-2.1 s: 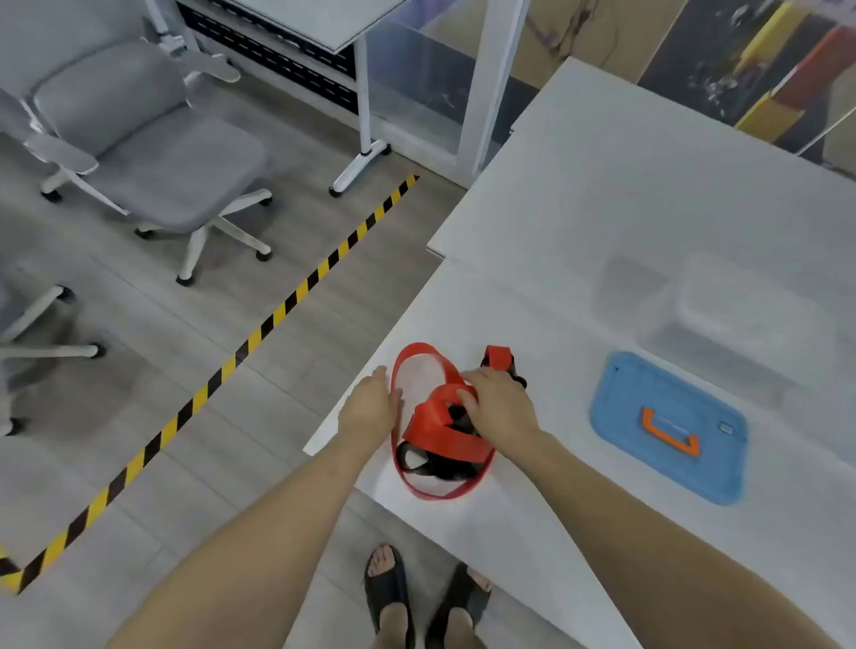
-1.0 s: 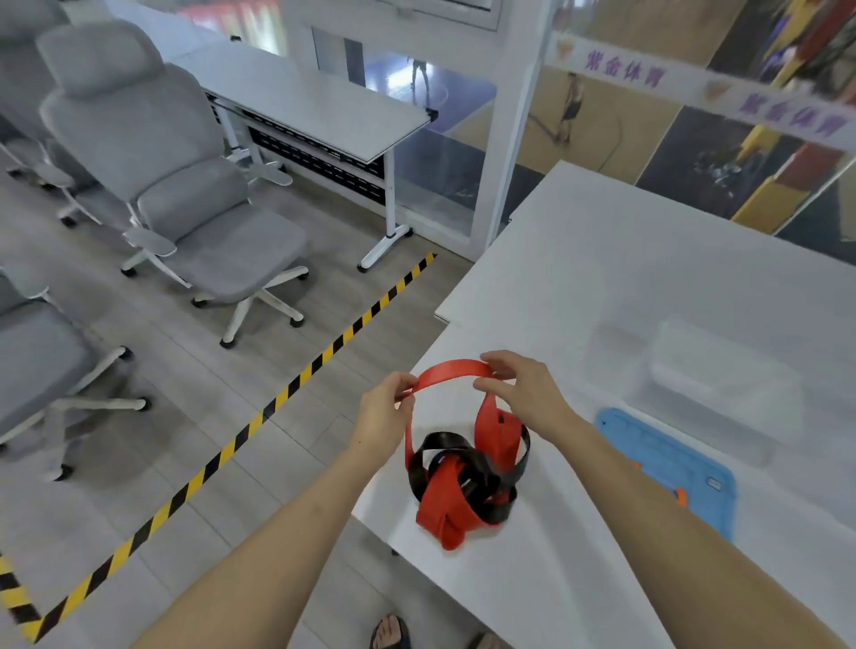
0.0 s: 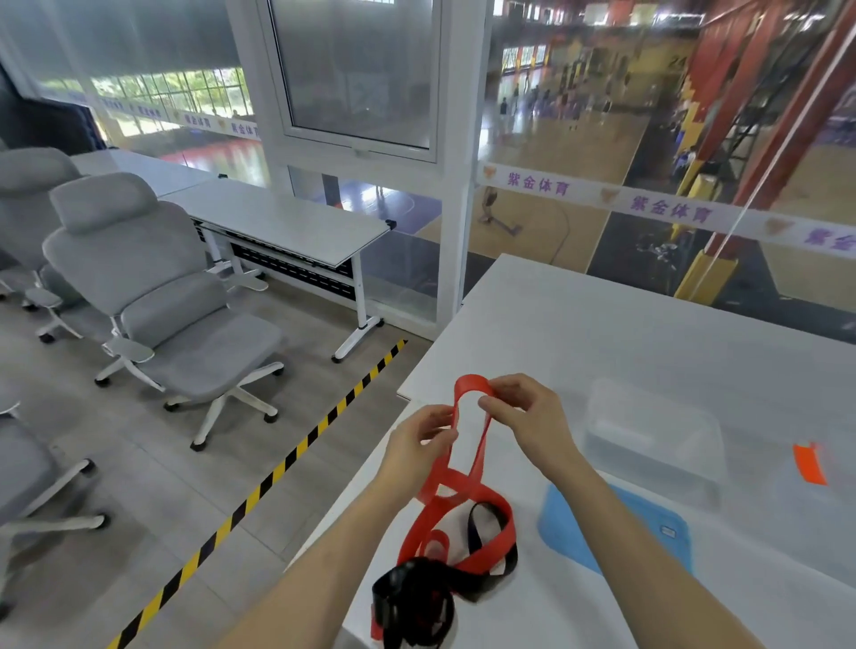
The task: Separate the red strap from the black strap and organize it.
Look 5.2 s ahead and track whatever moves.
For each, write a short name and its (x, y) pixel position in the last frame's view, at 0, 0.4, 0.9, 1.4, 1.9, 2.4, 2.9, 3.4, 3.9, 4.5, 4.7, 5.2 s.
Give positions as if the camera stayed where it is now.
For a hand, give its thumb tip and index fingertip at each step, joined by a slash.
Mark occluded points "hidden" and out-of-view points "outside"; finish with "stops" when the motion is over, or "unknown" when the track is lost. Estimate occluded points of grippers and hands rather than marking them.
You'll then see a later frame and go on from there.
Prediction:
red strap: (459, 486) (467, 487) (454, 453) (440, 467) (463, 521) (466, 434) (445, 499) (437, 500) (431, 487) (473, 485) (494, 491) (616, 611)
black strap: (423, 593) (423, 593) (423, 593) (423, 593) (452, 632) (442, 598) (436, 591) stops
left hand: (452, 427)/(457, 411) (484, 453)/(474, 428) (438, 380)/(444, 369) (374, 372)/(377, 368) (454, 598)/(411, 555) (415, 582)/(415, 580) (379, 591)/(393, 574) (362, 547)/(376, 543) (392, 478)/(400, 463) (455, 446)/(463, 435) (480, 444)/(486, 422) (528, 549)/(540, 533)
right hand: (481, 399)/(488, 388) (475, 411)/(481, 401) (443, 486)/(442, 466) (439, 455)/(434, 457) (447, 436)/(452, 436) (456, 380)/(464, 355) (454, 507)/(430, 471) (422, 538)/(414, 512) (435, 492)/(435, 477) (464, 455)/(467, 444) (493, 450)/(492, 442) (633, 567)/(646, 574)

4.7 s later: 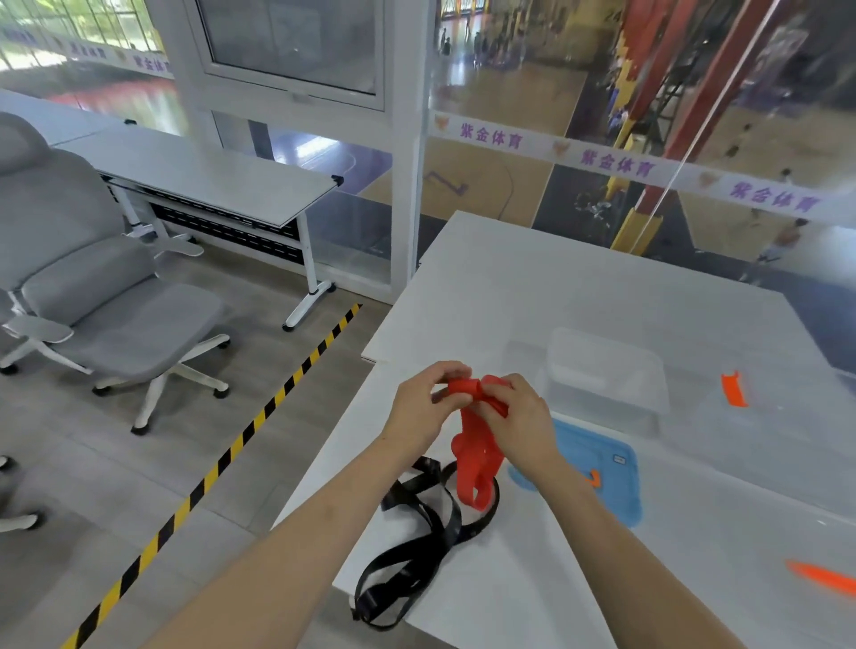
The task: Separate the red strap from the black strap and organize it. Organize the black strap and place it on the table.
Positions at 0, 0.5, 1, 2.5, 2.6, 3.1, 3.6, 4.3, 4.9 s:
red strap: (476, 439) (589, 531) (610, 602) (605, 581) (606, 580) (588, 579) stops
black strap: (420, 542) (420, 542) (420, 542) (420, 542) (420, 542) (421, 529) (426, 531) (414, 511) (611, 509)
left hand: (464, 395)/(469, 374) (510, 489)/(519, 473) (514, 561)/(519, 546) (495, 574)/(490, 548) (471, 569)/(463, 543) (401, 527)/(392, 492) (415, 599)/(404, 511) (382, 533)/(384, 488) (566, 504)/(592, 468)
right hand: (475, 400)/(473, 393) (609, 491)/(620, 497) (583, 605)/(591, 597) (554, 583)/(546, 566) (529, 577)/(522, 554) (431, 499)/(432, 460) (448, 569)/(431, 503) (425, 522)/(427, 503) (638, 545)/(655, 514)

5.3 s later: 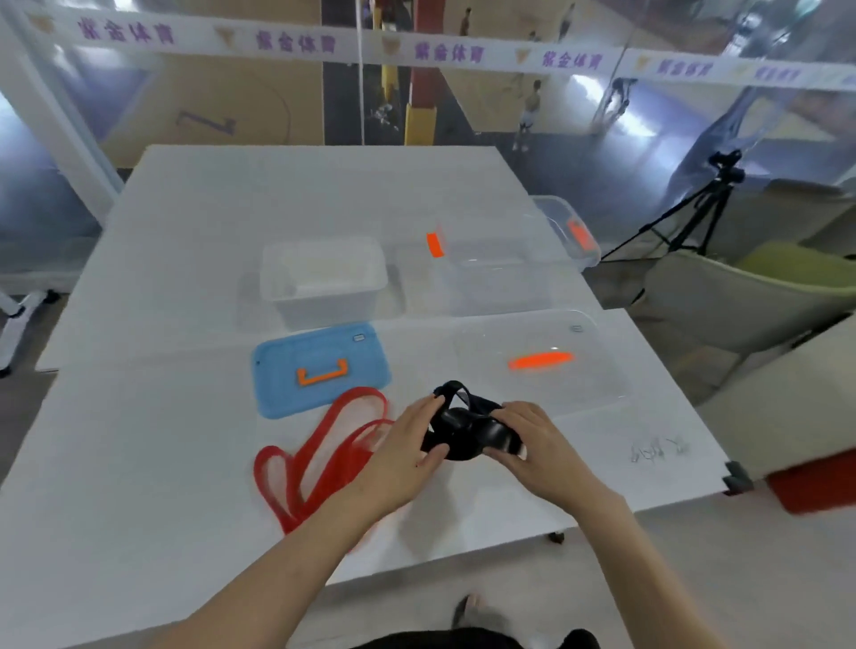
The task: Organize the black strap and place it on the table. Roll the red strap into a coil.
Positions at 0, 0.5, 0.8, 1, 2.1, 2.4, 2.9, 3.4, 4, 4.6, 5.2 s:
red strap: (325, 464) (325, 464) (325, 464) (325, 464) (325, 464) (325, 464) (344, 471) (345, 475) (347, 464) (293, 487) (272, 473)
black strap: (464, 426) (579, 437) (584, 461) (590, 465) (592, 461) (574, 459) stops
left hand: (444, 443)/(439, 396) (570, 468)/(553, 410) (564, 495)/(548, 441) (563, 492)/(549, 441) (539, 466)/(527, 433) (451, 484)/(438, 448) (319, 524)/(303, 493) (251, 491)/(264, 451) (253, 486)/(246, 485) (197, 408)/(215, 395) (164, 377)/(174, 341)
right hand: (486, 452)/(489, 420) (604, 464)/(593, 438) (600, 511)/(594, 450) (602, 516)/(599, 444) (585, 468)/(584, 436) (503, 466)/(496, 442) (376, 494)/(363, 475) (311, 463)/(292, 446) (291, 485)/(295, 480) (240, 444)/(253, 423) (239, 371)/(243, 354)

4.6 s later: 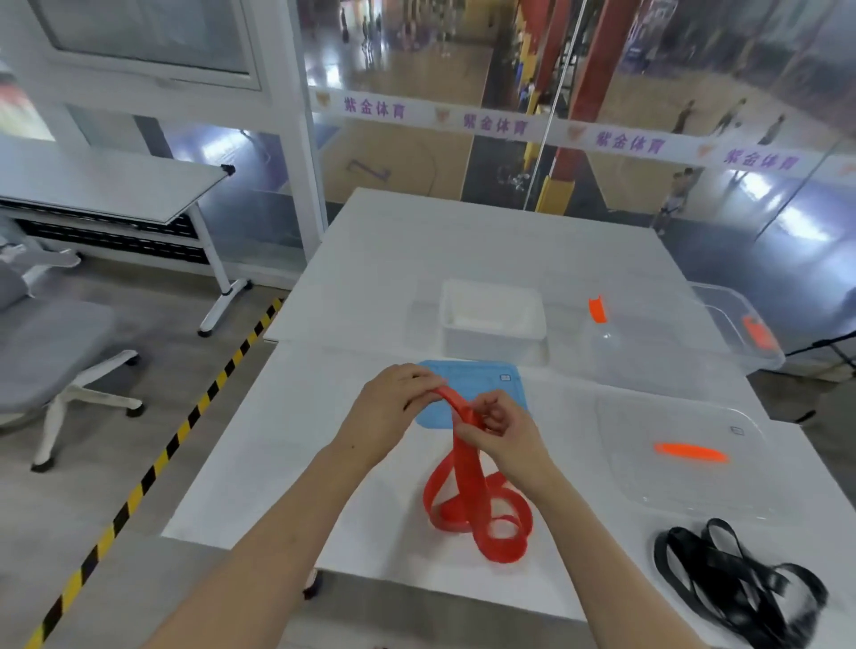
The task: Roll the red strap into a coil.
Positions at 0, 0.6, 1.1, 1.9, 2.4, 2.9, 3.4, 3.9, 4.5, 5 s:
red strap: (473, 482) (473, 462) (479, 443) (449, 424) (444, 416) (453, 402) (442, 398) (454, 365) (449, 371) (468, 361)
left hand: (437, 391)/(445, 385) (442, 361)/(453, 337) (450, 375)/(443, 364) (429, 327)/(436, 302) (424, 318)/(428, 293) (395, 304)/(400, 279) (428, 335)/(436, 307) (410, 288)/(418, 267) (442, 317)/(443, 289) (428, 301)/(436, 278)
right hand: (456, 429)/(468, 416) (486, 371)/(494, 359) (469, 364)/(470, 353) (457, 373)/(469, 362) (448, 362)/(463, 340) (451, 346)/(462, 324) (445, 347)/(450, 324) (466, 336)/(483, 308) (450, 332)/(455, 303) (476, 315)/(488, 294)

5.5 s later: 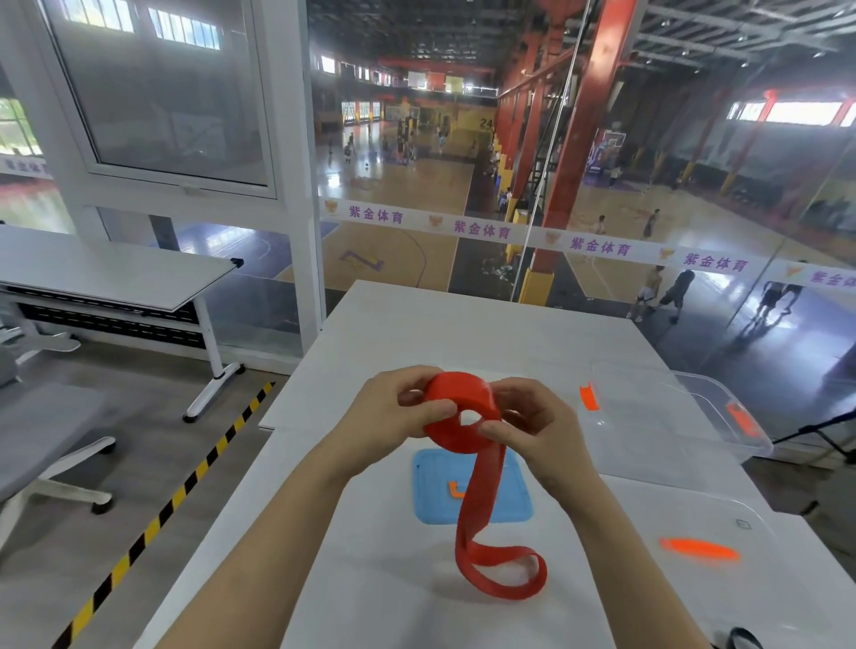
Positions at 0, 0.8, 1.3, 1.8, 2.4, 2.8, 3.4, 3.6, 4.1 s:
red strap: (475, 448) (465, 461) (468, 455) (471, 447) (463, 439) (466, 443) (455, 437) (464, 448) (463, 442)
left hand: (453, 399)/(454, 377) (453, 422)/(458, 399) (442, 426)/(443, 388) (443, 403)/(446, 385) (444, 403)/(447, 382) (454, 425)/(448, 380) (441, 409)/(444, 388) (444, 435)/(447, 402) (441, 419)/(444, 403)
right hand: (480, 425)/(489, 392) (465, 433)/(472, 408) (476, 431)/(483, 408) (485, 431)/(495, 397) (478, 425)/(490, 388) (475, 426)/(495, 395) (468, 435)/(471, 406) (466, 440)/(470, 410) (478, 436)/(479, 407)

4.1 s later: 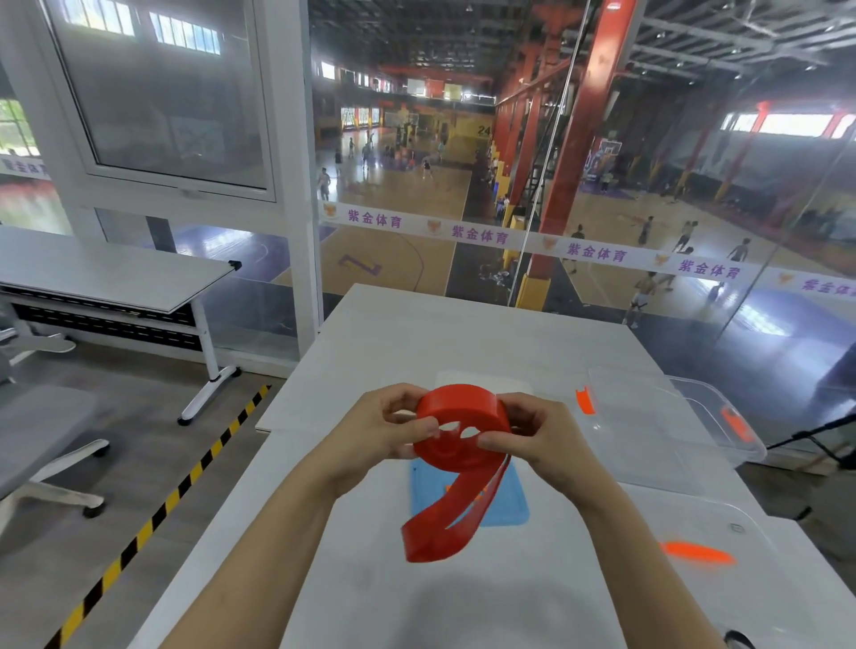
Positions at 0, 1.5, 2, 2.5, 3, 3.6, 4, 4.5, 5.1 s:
red strap: (461, 442) (476, 464) (477, 442) (468, 469) (476, 443) (463, 440) (475, 423) (498, 401) (489, 385)
left hand: (440, 419)/(443, 403) (456, 445)/(457, 412) (445, 420)/(452, 401) (463, 452)/(463, 427) (454, 436)/(457, 412) (445, 432)/(450, 407) (449, 409)/(454, 405) (482, 392)/(481, 397) (459, 379)/(450, 379)
right hand: (477, 436)/(478, 408) (482, 459)/(484, 430) (496, 445)/(501, 412) (472, 466)/(476, 429) (491, 442)/(496, 410) (498, 437)/(506, 419) (515, 418)/(518, 401) (517, 409)/(523, 394) (501, 380)/(504, 383)

